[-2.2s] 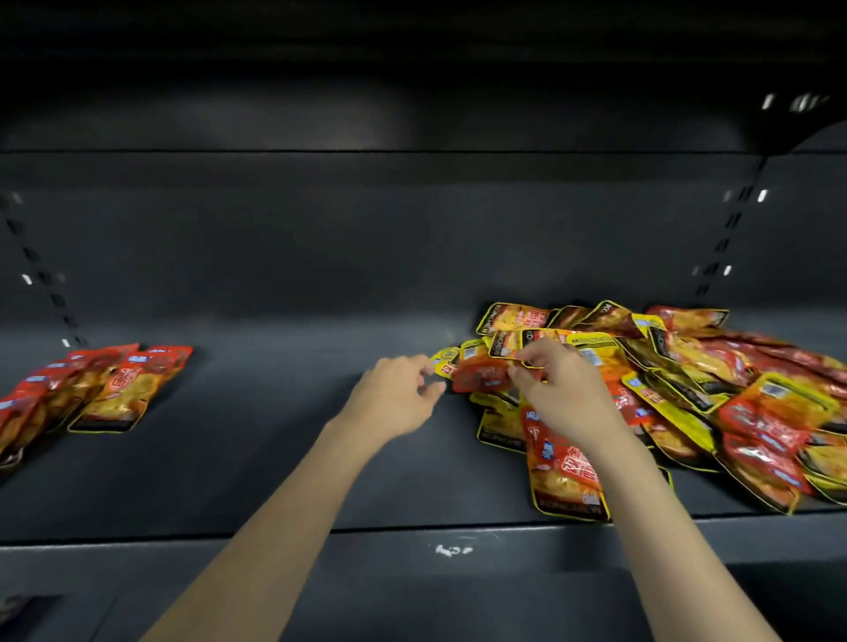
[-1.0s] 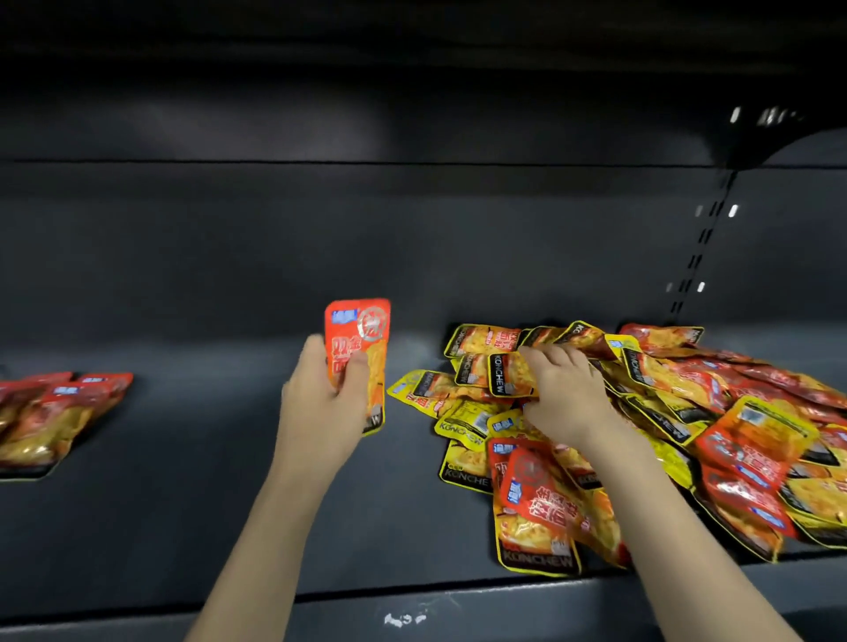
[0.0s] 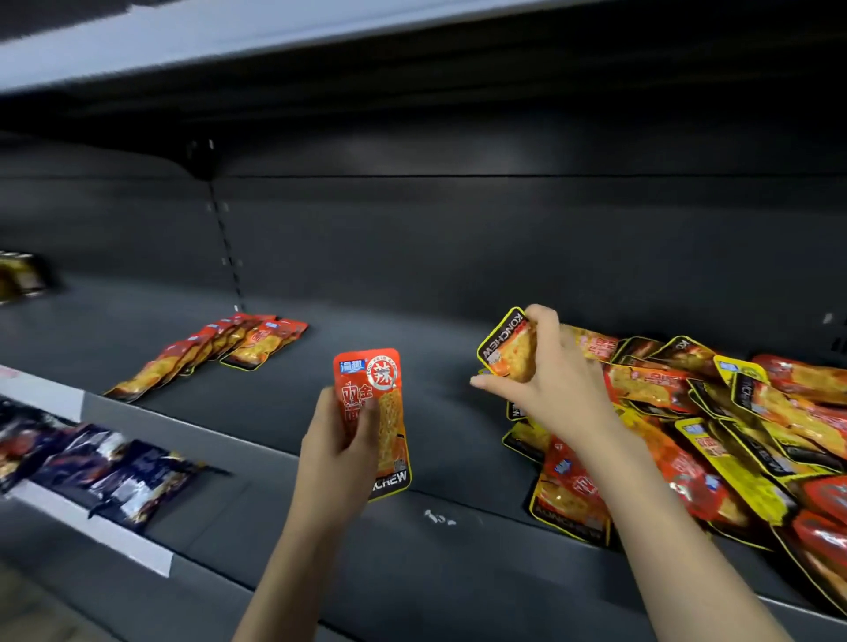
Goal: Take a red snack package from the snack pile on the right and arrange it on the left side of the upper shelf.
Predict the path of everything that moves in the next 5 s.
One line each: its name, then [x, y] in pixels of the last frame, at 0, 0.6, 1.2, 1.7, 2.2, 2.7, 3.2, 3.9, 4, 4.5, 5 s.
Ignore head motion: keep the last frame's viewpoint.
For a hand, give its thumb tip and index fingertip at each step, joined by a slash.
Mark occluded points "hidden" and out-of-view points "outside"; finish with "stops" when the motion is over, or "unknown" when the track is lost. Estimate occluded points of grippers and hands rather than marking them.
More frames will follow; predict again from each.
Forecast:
red Konchew snack packet: [373, 421] [208, 350] [163, 315] [154, 313] [150, 300] [215, 332] [235, 360] stops
red Konchew snack packet: [516, 347] [298, 291] [207, 275] [219, 322] [192, 329] hidden hidden hidden hidden hidden hidden
red Konchew snack packet: hidden hidden hidden hidden hidden hidden hidden [556, 393] [556, 393] [556, 393] [577, 395]
left hand: [371, 392]/[375, 402] [221, 334]/[223, 326] [178, 304]/[179, 308] [165, 297]/[168, 300] [154, 282]/[158, 291] [225, 306]/[232, 301] [243, 330]/[245, 328] [268, 279]/[280, 266] [290, 282]/[302, 268] [522, 355]/[518, 327] [553, 417]/[567, 370]
right hand: [470, 376]/[521, 310] [365, 339]/[392, 275] [320, 290]/[323, 286] [261, 325]/[271, 323] [251, 337]/[272, 327] [296, 321]/[314, 319] [345, 317]/[360, 312] [367, 307]/[372, 305] [388, 314]/[396, 310] [598, 393]/[608, 384] [672, 427]/[672, 419]

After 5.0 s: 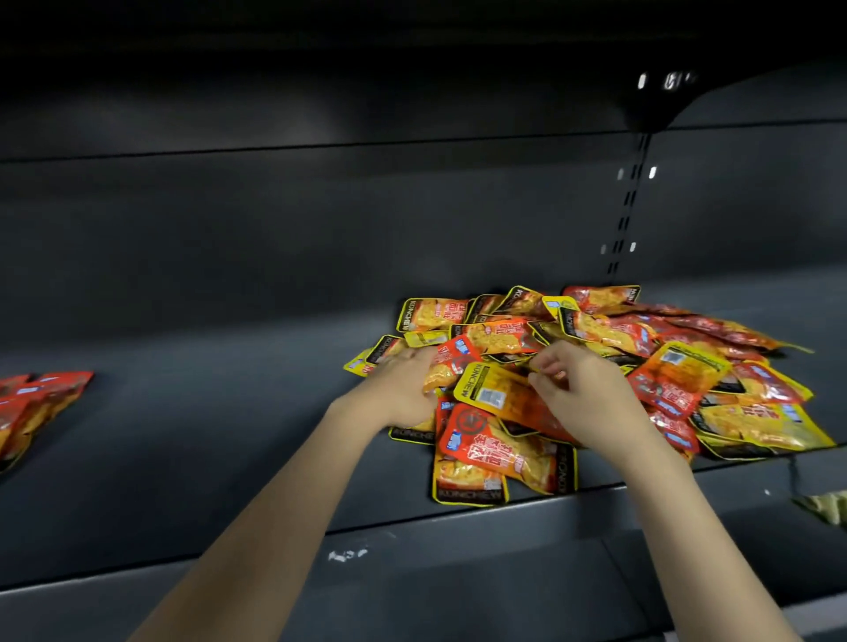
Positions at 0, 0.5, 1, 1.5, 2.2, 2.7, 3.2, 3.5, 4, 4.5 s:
red Konchew snack packet: [447, 364] [407, 303] [227, 344] [10, 417] outside outside outside outside outside outside
red Konchew snack packet: [510, 401] [510, 402] [446, 361] [339, 384] [27, 386] [24, 379] [22, 380] [35, 357] outside outside
left hand: [432, 392]/[432, 342] [381, 323]/[394, 301] [229, 360]/[240, 359] [44, 444]/[41, 442] outside outside outside outside outside outside
right hand: [532, 371]/[530, 363] [505, 398]/[513, 361] [433, 384]/[444, 326] [289, 343]/[308, 343] outside outside outside [41, 424]/outside outside outside

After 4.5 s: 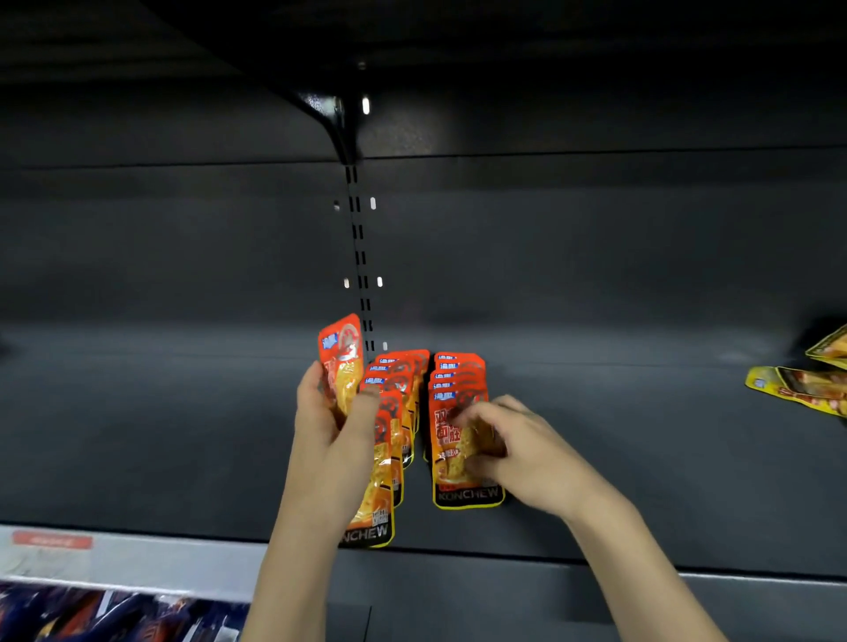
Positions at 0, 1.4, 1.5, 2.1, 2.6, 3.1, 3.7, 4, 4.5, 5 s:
red Konchew snack packet: [344, 367] [468, 447] [470, 443] [464, 462] stops
red Konchew snack packet: hidden outside outside outside outside outside outside outside outside [728, 373]
red Konchew snack packet: outside outside outside outside outside outside outside outside outside [776, 352]
left hand: [369, 374]/[352, 345] [520, 470]/[446, 450] [516, 447]/[445, 428] [748, 411]/[663, 369] outside outside/[846, 356] outside/[836, 354] outside outside [719, 399]/[734, 402]
right hand: [467, 456]/[446, 422] [602, 414]/[595, 402] [605, 411]/[601, 399] [779, 411]/[774, 391] outside outside outside outside outside [825, 335]/[844, 377]

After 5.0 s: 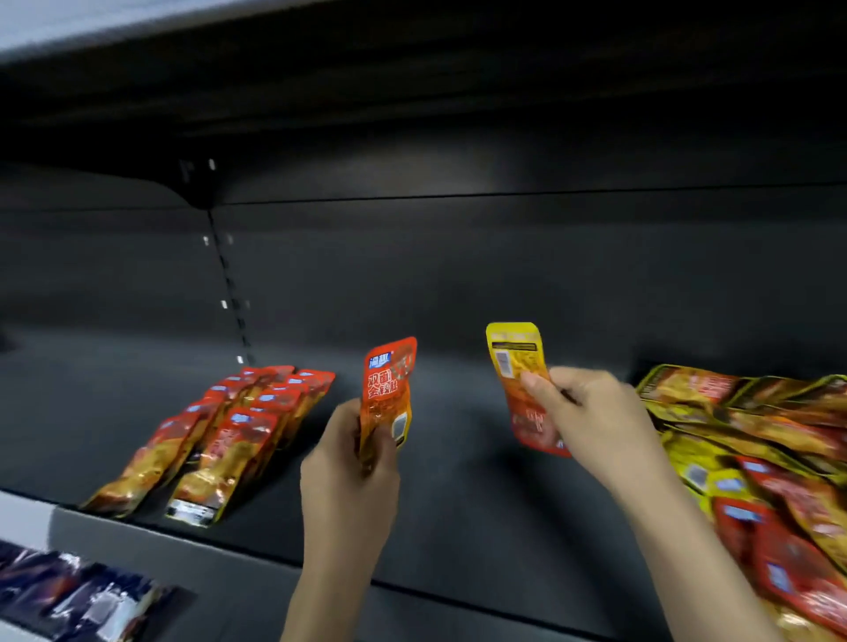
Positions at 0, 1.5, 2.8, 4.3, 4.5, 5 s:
red Konchew snack packet: [386, 397] [159, 376] [203, 468] stops
red Konchew snack packet: [527, 387] [320, 364] [342, 393] [341, 406] stops
left hand: [385, 420]/[389, 424] [151, 368]/[171, 346] [183, 380]/[187, 378] [558, 467]/[560, 466] [666, 503]/[654, 489] outside/[786, 492]
right hand: [526, 371]/[538, 413] [313, 364]/[304, 358] [339, 396]/[342, 371] [637, 442]/[627, 421] [744, 470]/[723, 443] outside

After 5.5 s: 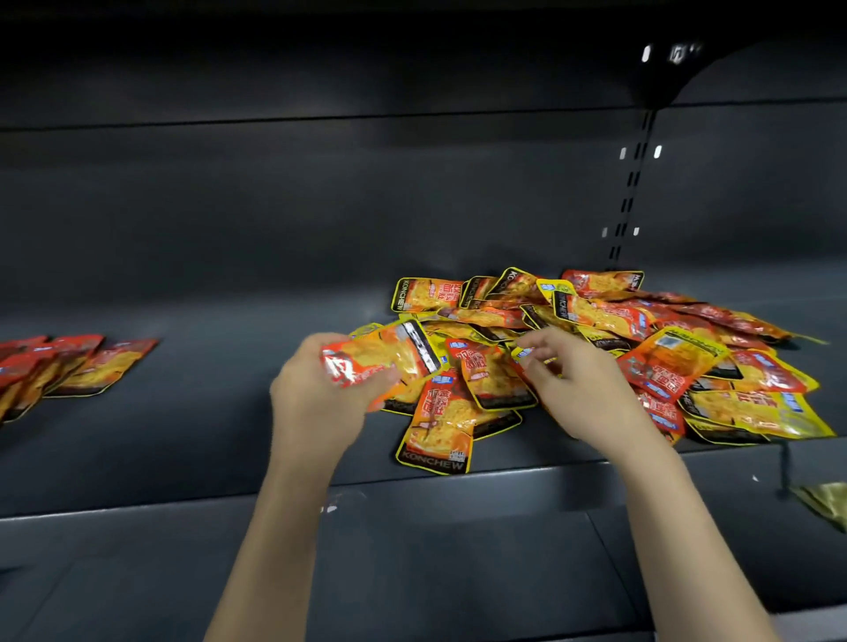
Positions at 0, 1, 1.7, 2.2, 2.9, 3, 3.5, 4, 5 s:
red Konchew snack packet: [380, 360] [276, 346] outside outside [30, 339] [39, 342] [46, 375] [72, 394] [70, 388]
red Konchew snack packet: [490, 373] [440, 327] [205, 322] [101, 366] [109, 397] [90, 402] hidden hidden hidden
left hand: [400, 371]/[357, 345] [283, 366]/[219, 331] outside outside [14, 306]/[27, 286] [32, 309]/[46, 297] [57, 341]/[70, 328] [88, 351]/[84, 346] [345, 291]/[341, 277]
right hand: [524, 351]/[512, 337] [413, 324]/[445, 301] [184, 311]/[191, 302] [82, 355]/[84, 346] [108, 357]/[119, 359] [127, 363]/[131, 362] [168, 346]/[167, 351] [199, 327]/[204, 329] [405, 267]/[407, 253]

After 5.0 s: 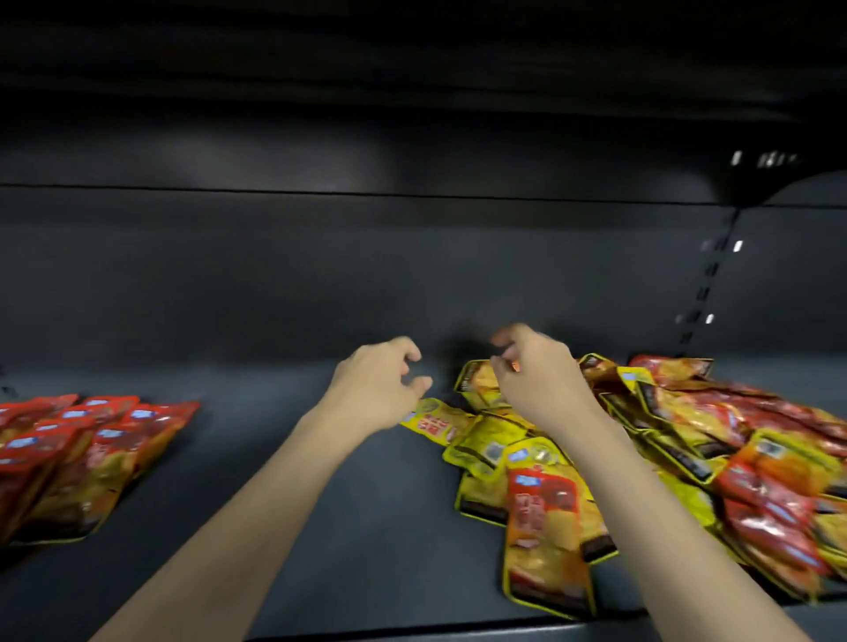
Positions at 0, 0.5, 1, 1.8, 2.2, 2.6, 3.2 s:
red Konchew snack packet: hidden [605, 370] [612, 366] [576, 327] [565, 353] [489, 393] [271, 424]
red Konchew snack packet: [683, 369] [683, 369] [683, 369] [656, 371] [638, 356] [602, 374] [391, 423]
left hand: [428, 374]/[419, 355] [549, 371]/[535, 347] [592, 371]/[601, 355] [547, 338]/[542, 352] [542, 367]/[553, 367] [494, 420]/[484, 411] [283, 434]/[288, 423]
right hand: [494, 352]/[493, 335] [653, 376]/[635, 358] [727, 407]/[711, 387] [677, 360]/[661, 346] [639, 345]/[648, 347] [598, 351]/[602, 363] [377, 424]/[372, 403]

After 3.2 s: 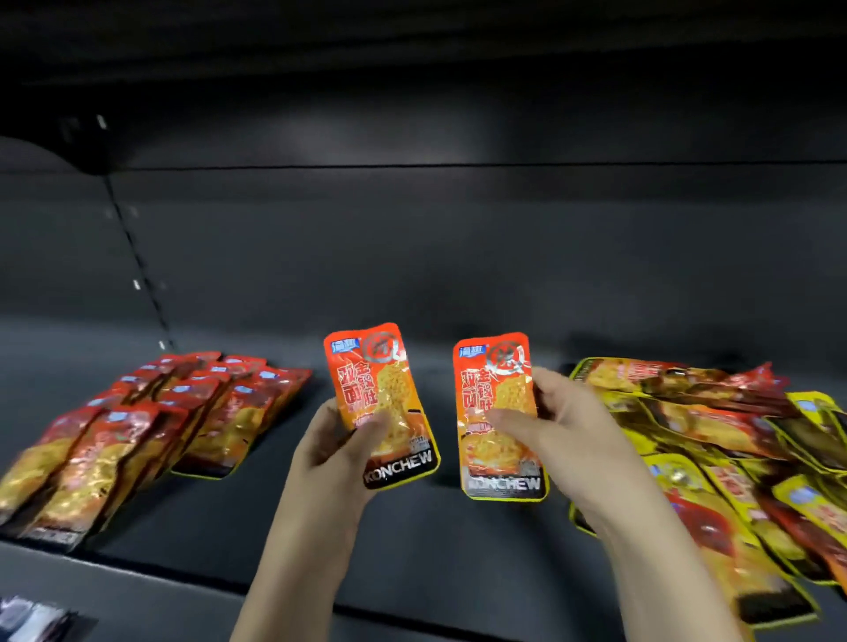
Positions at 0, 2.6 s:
right hand: [484, 415]/[480, 393] [326, 421]/[335, 410]

